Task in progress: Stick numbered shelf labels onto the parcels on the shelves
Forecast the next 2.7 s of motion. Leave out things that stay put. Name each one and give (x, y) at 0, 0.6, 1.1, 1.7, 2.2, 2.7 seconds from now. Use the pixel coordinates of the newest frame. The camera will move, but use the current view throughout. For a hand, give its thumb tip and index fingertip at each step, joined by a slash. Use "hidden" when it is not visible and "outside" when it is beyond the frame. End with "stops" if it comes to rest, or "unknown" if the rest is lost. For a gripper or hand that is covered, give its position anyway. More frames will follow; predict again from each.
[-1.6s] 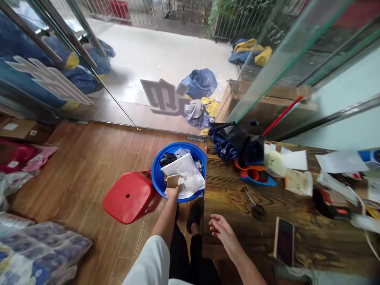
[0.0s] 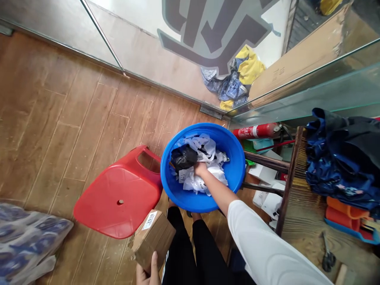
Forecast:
small cardboard box: (153, 239) (143, 247) (150, 250) (153, 278) outside outside
white plastic mailer: (207, 177) (224, 175) (216, 173) (220, 170) (224, 183) (229, 204)
small black plastic parcel: (183, 157) (183, 157) (183, 157) (183, 157) (180, 182) (173, 232)
left hand: (153, 254)/(148, 251) (143, 263)/(138, 254) (151, 266)/(146, 263) outside unknown
right hand: (192, 170)/(193, 165) (213, 177)/(208, 167) (198, 172)/(195, 168) (188, 187)/(188, 183) unknown

